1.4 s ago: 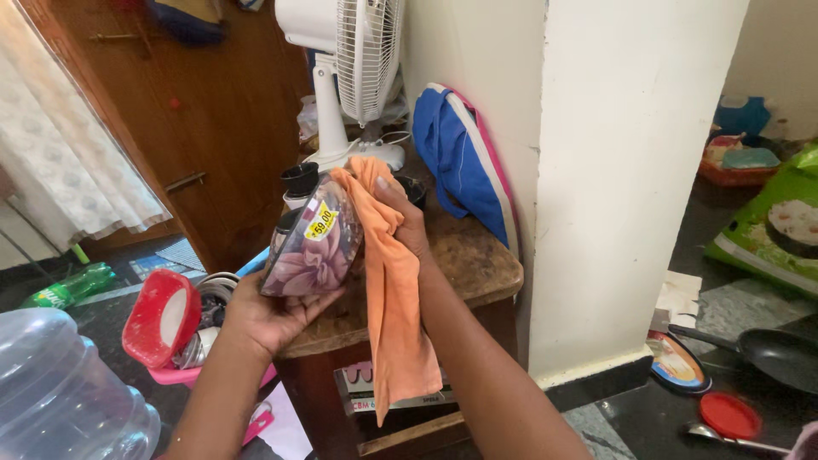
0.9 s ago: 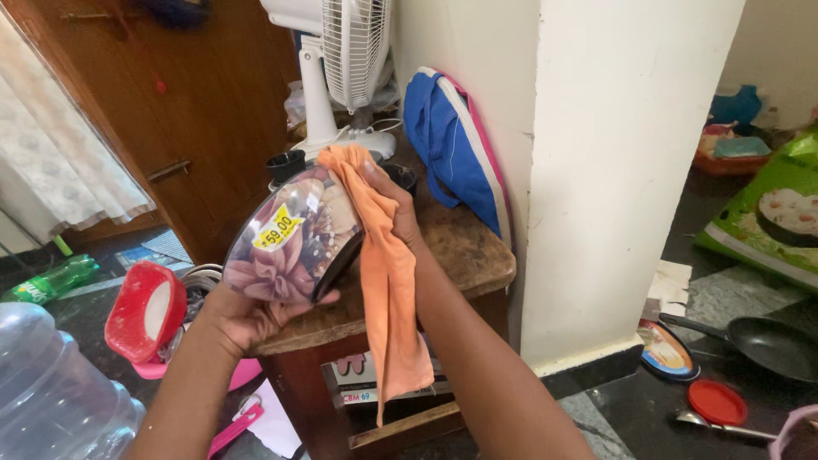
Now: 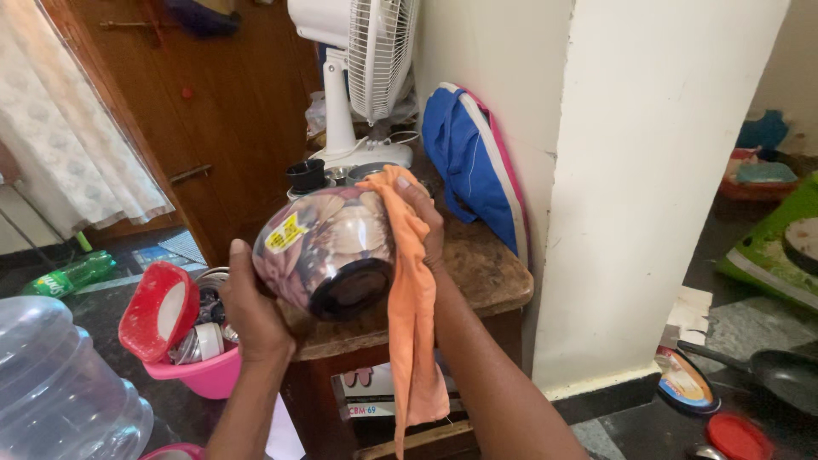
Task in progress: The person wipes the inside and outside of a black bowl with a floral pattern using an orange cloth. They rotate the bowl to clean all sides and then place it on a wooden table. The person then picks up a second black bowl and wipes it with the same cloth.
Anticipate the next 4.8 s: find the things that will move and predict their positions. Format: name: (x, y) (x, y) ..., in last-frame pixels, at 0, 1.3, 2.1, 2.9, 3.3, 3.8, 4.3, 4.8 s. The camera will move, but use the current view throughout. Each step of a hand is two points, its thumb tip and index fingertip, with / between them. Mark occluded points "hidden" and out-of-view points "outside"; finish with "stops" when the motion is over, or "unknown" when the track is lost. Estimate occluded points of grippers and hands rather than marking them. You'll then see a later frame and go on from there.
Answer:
black floral bowl with yellow price sticker: (326, 250) hidden (264, 231) (272, 244) (276, 250) (270, 255) (265, 260) (291, 265)
orange cloth: (412, 281) (317, 298) (310, 256) (324, 292) (322, 282) (321, 284) (313, 283) (320, 290)
left hand: (234, 246)/(273, 245) (248, 200)/(286, 186) (224, 200)/(267, 219) (258, 238)/(307, 241) (274, 257)/(290, 231) (256, 270)/(294, 252) (288, 274)/(285, 247) (269, 273)/(299, 256)
right hand: (402, 179)/(370, 182) (266, 248)/(284, 203) (274, 162)/(309, 158) (293, 238)/(300, 199) (295, 218)/(304, 181) (275, 271)/(298, 227) (277, 244)/(301, 213) (300, 224)/(314, 201)

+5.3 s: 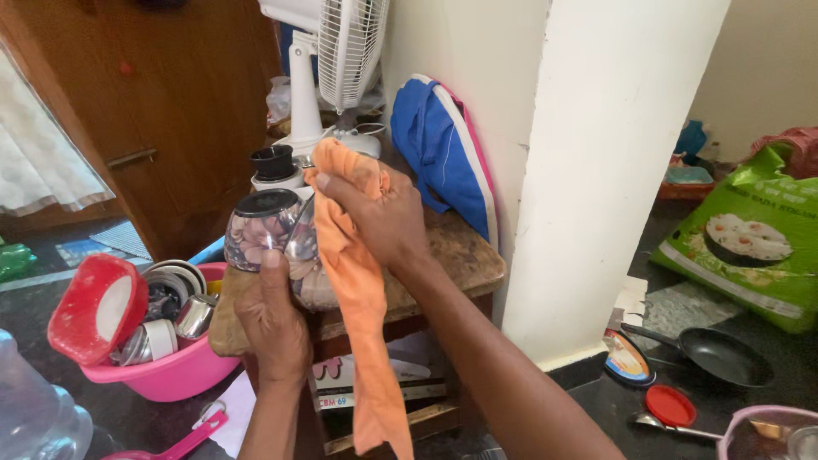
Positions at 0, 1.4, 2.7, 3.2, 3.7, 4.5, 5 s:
black floral bowl with yellow price sticker: (311, 256) (328, 227) hidden (301, 235) (311, 249) (277, 232) (267, 245)
orange cloth: (355, 275) (416, 254) (309, 252) (359, 241) (366, 248) (335, 240) (326, 258)
left hand: (269, 253)/(290, 235) (220, 211)/(260, 277) (217, 209)/(270, 261) (200, 197)/(247, 272) (252, 186)/(280, 250) (205, 184)/(248, 265) (187, 202)/(231, 276)
right hand: (321, 179)/(317, 163) (382, 144)/(359, 132) (303, 167)/(289, 144) (343, 140)/(321, 123) (333, 145)/(327, 115) (314, 154)/(295, 142) (312, 148)/(291, 154)

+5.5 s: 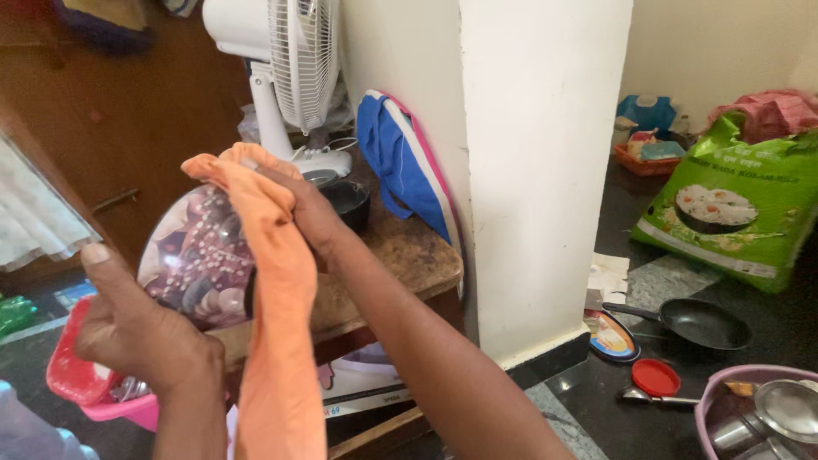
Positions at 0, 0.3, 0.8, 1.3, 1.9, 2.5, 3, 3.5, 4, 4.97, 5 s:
black floral bowl with yellow price sticker: (202, 256) (226, 252) (200, 267) (173, 283) (174, 280) (175, 277) (206, 270) (197, 269) (189, 270) (175, 271) (164, 267)
orange cloth: (281, 275) (299, 250) (215, 293) (232, 286) (168, 297) (238, 283) (270, 256) (273, 251) (179, 273) (247, 300) (227, 313)
left hand: (93, 249)/(146, 318) (158, 243)/(194, 279) (157, 238)/(170, 284) (124, 239)/(173, 293) (98, 247)/(155, 294) (104, 253)/(155, 306) (141, 239)/(174, 295) (95, 238)/(158, 295) (126, 248)/(177, 296) (64, 281)/(121, 325) (62, 282)/(124, 323)
right hand: (251, 164)/(219, 168) (249, 167)/(231, 166) (179, 232)/(191, 203) (210, 202)/(193, 180) (192, 213)/(191, 191) (255, 192)/(248, 179) (226, 169)/(219, 142) (234, 160)/(220, 154) (183, 222)/(185, 197) (264, 226)/(256, 201) (251, 230)/(245, 203)

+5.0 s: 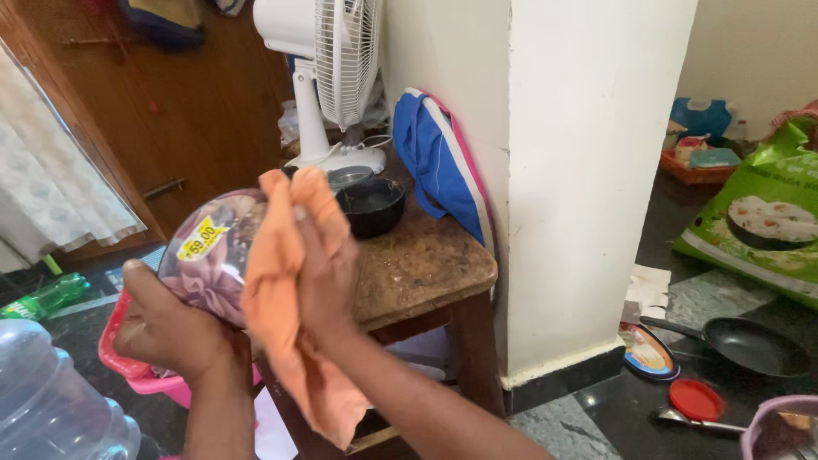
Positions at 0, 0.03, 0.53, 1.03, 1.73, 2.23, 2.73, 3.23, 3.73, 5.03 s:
black floral bowl with yellow price sticker: (217, 256) (208, 252) (245, 262) (239, 262) (230, 262) (215, 249) (239, 249) (237, 242) (228, 212) (262, 223)
orange cloth: (284, 287) (266, 299) (341, 277) (292, 268) (287, 283) (329, 316) (358, 335) (326, 310) (298, 285) (328, 248)
left hand: (120, 260)/(168, 304) (118, 261)/(170, 302) (143, 269)/(189, 294) (231, 233)/(244, 253) (181, 236)/(212, 228) (141, 236)/(176, 222) (160, 227)/(196, 221) (175, 229)/(213, 233) (196, 211)/(242, 233) (229, 237)/(253, 261)
right hand: (303, 217)/(296, 192) (291, 220)/(286, 194) (299, 190)/(288, 196) (264, 210)/(272, 179) (269, 225)/(261, 189) (265, 260)/(262, 235) (286, 249)/(295, 244) (285, 216)/(293, 184) (260, 167)/(269, 171) (252, 136)/(238, 153)

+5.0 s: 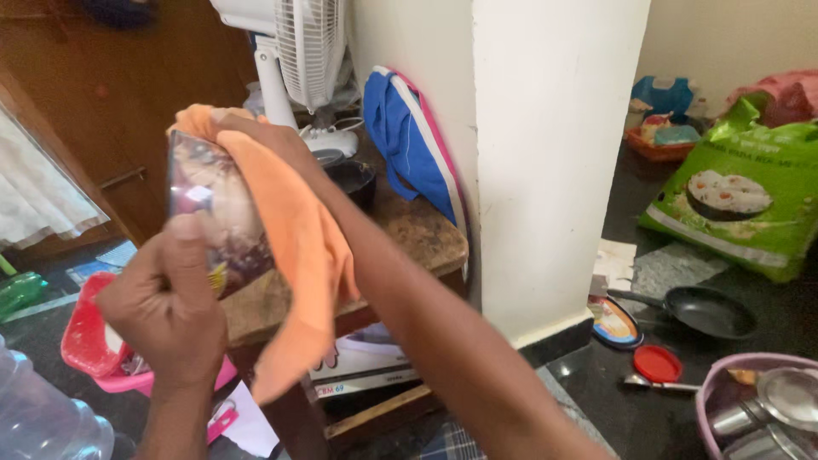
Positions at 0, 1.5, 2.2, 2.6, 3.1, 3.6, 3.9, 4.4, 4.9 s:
black floral bowl with yellow price sticker: (220, 211) (216, 264) (221, 239) (207, 240) (177, 227) (244, 272) (176, 215) (152, 209) (207, 253)
orange cloth: (294, 236) (274, 320) (332, 277) (318, 274) (286, 273) (313, 258) (245, 251) (218, 287) (294, 283)
left hand: (184, 226)/(213, 251) (176, 238)/(211, 272) (132, 251)/(175, 291) (186, 231)/(178, 268) (58, 229)/(105, 213) (150, 232)/(190, 221) (135, 208)/(162, 195) (106, 227)/(135, 205) (162, 244)/(188, 231)
right hand: (207, 122)/(195, 141) (208, 208)/(217, 192) (250, 164)/(218, 175) (242, 159)/(227, 144) (232, 144)/(218, 147) (152, 180)/(186, 188) (182, 211)/(204, 175) (194, 211)/(212, 174) (217, 151)/(222, 156)

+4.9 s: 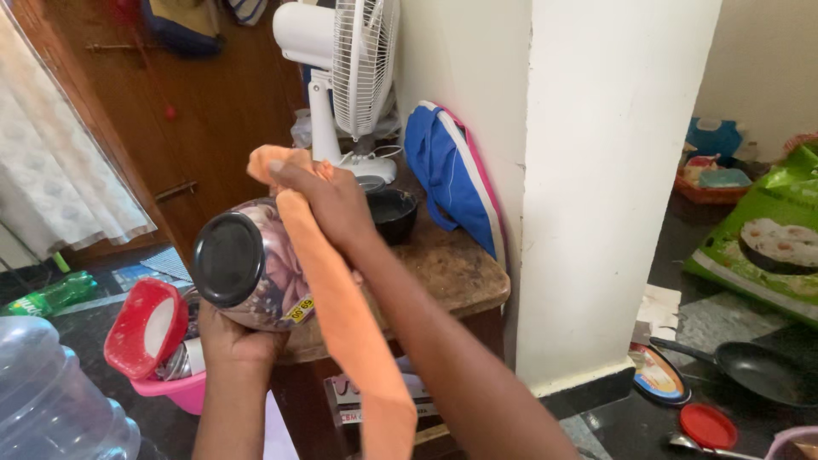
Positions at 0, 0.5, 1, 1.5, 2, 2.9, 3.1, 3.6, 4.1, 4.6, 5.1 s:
black floral bowl with yellow price sticker: (256, 264) (227, 244) (212, 236) (182, 201) (254, 228) (285, 241) (287, 246) (285, 251) (289, 252) stops
orange cloth: (339, 300) (311, 295) (307, 300) (357, 292) (364, 303) (365, 305) (367, 313) (359, 319) (364, 319) stops
left hand: (216, 253)/(240, 242) (177, 238)/(207, 230) (157, 244)/(208, 238) (77, 207)/(127, 180) (210, 231)/(228, 221) (236, 218)/(262, 228) (240, 219)/(265, 234) (247, 223)/(254, 233) (251, 230)/(255, 244) (261, 229)/(259, 240) (282, 237)/(269, 236)
right hand: (279, 169)/(280, 173) (254, 164)/(254, 164) (226, 244)/(244, 203) (323, 168)/(322, 182) (301, 221)/(292, 191) (314, 232)/(317, 225) (315, 240)/(320, 231) (309, 246)/(322, 250) (312, 249)/(324, 243) (317, 247)/(330, 246) (316, 253)/(329, 250)

